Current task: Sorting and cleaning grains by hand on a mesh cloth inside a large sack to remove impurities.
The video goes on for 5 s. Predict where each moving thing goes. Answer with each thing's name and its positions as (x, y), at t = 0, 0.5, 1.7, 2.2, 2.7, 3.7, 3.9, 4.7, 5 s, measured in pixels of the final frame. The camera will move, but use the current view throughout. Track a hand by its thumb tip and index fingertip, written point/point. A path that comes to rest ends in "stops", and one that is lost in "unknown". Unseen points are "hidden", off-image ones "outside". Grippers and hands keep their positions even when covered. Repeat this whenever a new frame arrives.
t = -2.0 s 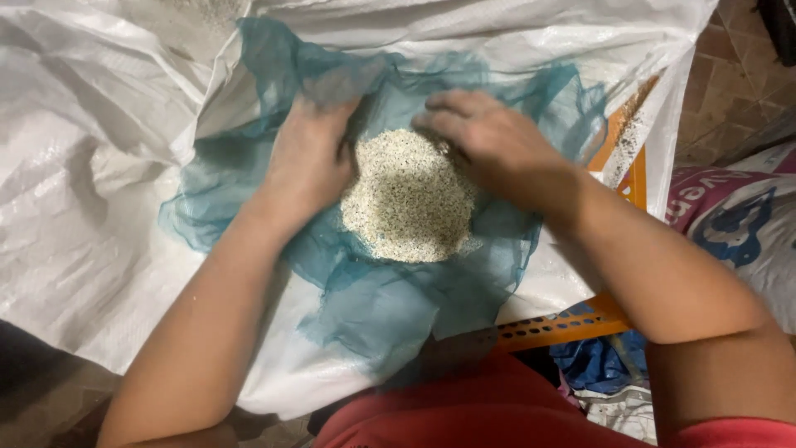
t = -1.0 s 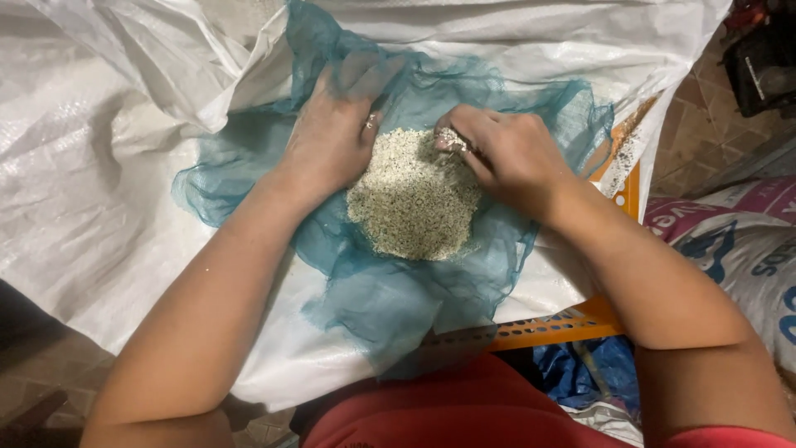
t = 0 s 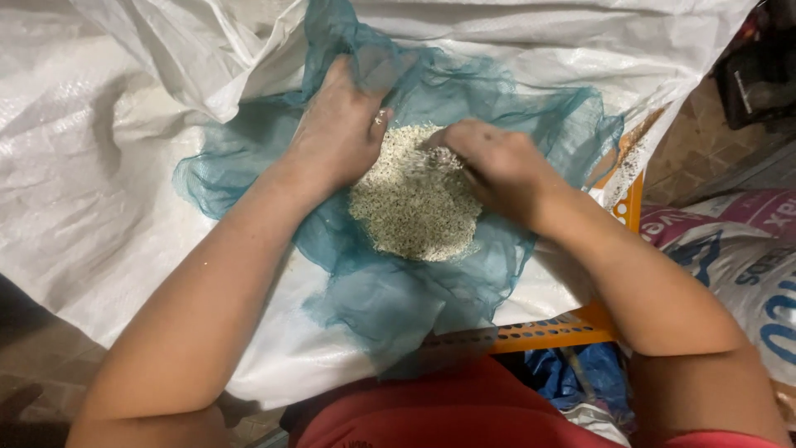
teal mesh cloth: (393, 202) (394, 202) (403, 203) (408, 206) (420, 226) (451, 230) (455, 234) (412, 215) (404, 218)
pile of pale grains: (414, 192) (414, 192) (427, 195) (435, 197) (438, 193) (452, 194) (454, 194) (433, 178) (433, 178)
left hand: (386, 111)/(413, 52) (388, 113)/(414, 50) (364, 166)/(398, 154) (308, 287)/(378, 272) (334, 247)/(367, 240) (378, 199)/(389, 189) (361, 204)/(389, 194) (394, 389)/(443, 368) (368, 395)/(427, 340)
right hand: (469, 150)/(441, 156) (440, 223)/(416, 175) (460, 182)/(423, 161) (497, 358)/(455, 305) (549, 261)/(548, 279) (637, 259)/(563, 279) (661, 293)/(565, 288) (493, 125)/(518, 86) (479, 117)/(495, 90)

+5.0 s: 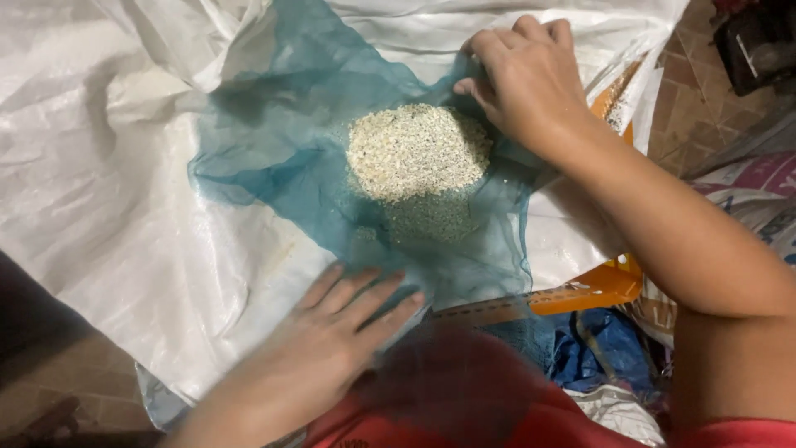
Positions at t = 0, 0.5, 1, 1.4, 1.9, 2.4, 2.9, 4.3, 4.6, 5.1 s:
teal mesh cloth: (388, 187) (388, 186) (386, 191) (390, 187) (387, 189) (386, 186) (388, 187) (392, 189) (405, 190) (402, 197)
pile of pale grains: (417, 153) (416, 154) (416, 159) (418, 160) (418, 160) (410, 156) (412, 159) (412, 159) (423, 160) (416, 173)
left hand: (366, 360)/(417, 299) (428, 293)/(422, 239) (421, 313)/(401, 247) (414, 314)/(393, 237) (372, 306)/(382, 211) (366, 321)/(337, 266) (365, 315)/(325, 277) (274, 177)/(195, 121) (316, 213)/(278, 106) (277, 205)/(246, 118)
right hand: (456, 85)/(470, 58) (451, 64)/(467, 65) (454, 48)/(476, 50) (550, 116)/(557, 97) (540, 144)/(531, 123) (581, 61)/(542, 47) (597, 111)/(590, 67) (363, 320)/(320, 274) (383, 337)/(359, 304) (387, 335)/(354, 294)

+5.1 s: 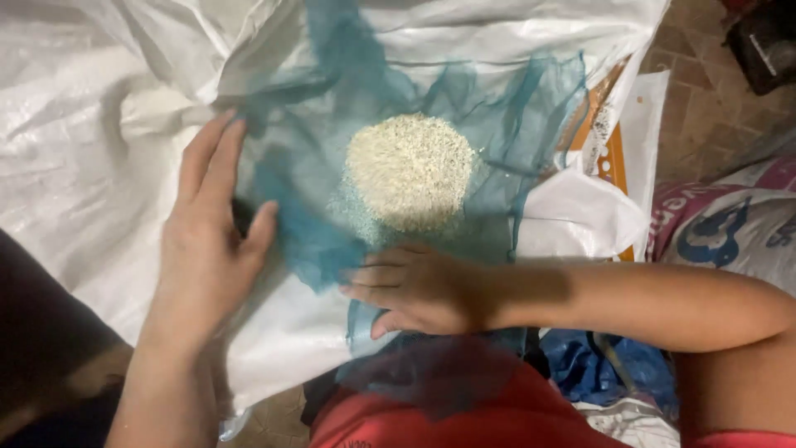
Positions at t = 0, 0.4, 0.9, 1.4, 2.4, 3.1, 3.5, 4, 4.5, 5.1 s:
teal mesh cloth: (396, 194) (383, 193) (375, 191) stops
left hand: (270, 199)/(239, 117) (263, 203)/(257, 159) (428, 306)/(408, 252) (427, 321)/(408, 254) (414, 340)/(418, 250) (415, 339)/(419, 247) (415, 340)/(417, 248) (415, 334)/(418, 250) stops
right hand: (382, 328)/(350, 288) (421, 202)/(396, 194) (431, 171)/(381, 157) (399, 153)/(401, 148) (421, 132)/(384, 139) (427, 122)/(399, 121) (438, 143)/(377, 142) (405, 161)/(385, 171) (426, 140)/(374, 135) (391, 125)/(391, 127)

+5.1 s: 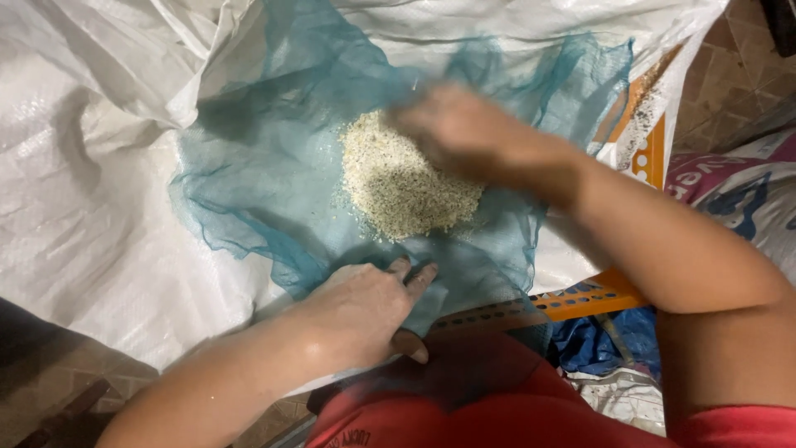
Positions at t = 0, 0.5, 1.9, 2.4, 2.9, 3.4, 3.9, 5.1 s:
pile of pale grains: (410, 174) (407, 175) (417, 170) (396, 176) (394, 177) (414, 169) (404, 176) (407, 175)
right hand: (405, 127)/(404, 127) (440, 173)/(396, 130) (441, 173)/(348, 178) (417, 162)/(397, 145) (402, 192)/(379, 146) (447, 193)/(366, 192) (442, 139)/(393, 142) (418, 171)/(402, 177)

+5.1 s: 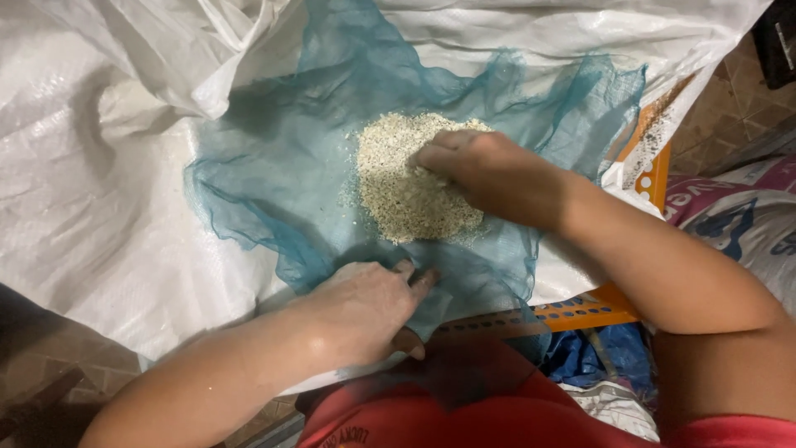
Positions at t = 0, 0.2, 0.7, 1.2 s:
right hand: (432, 173)/(414, 178) (448, 161)/(418, 151) (442, 163)/(388, 153) (446, 192)/(391, 191)

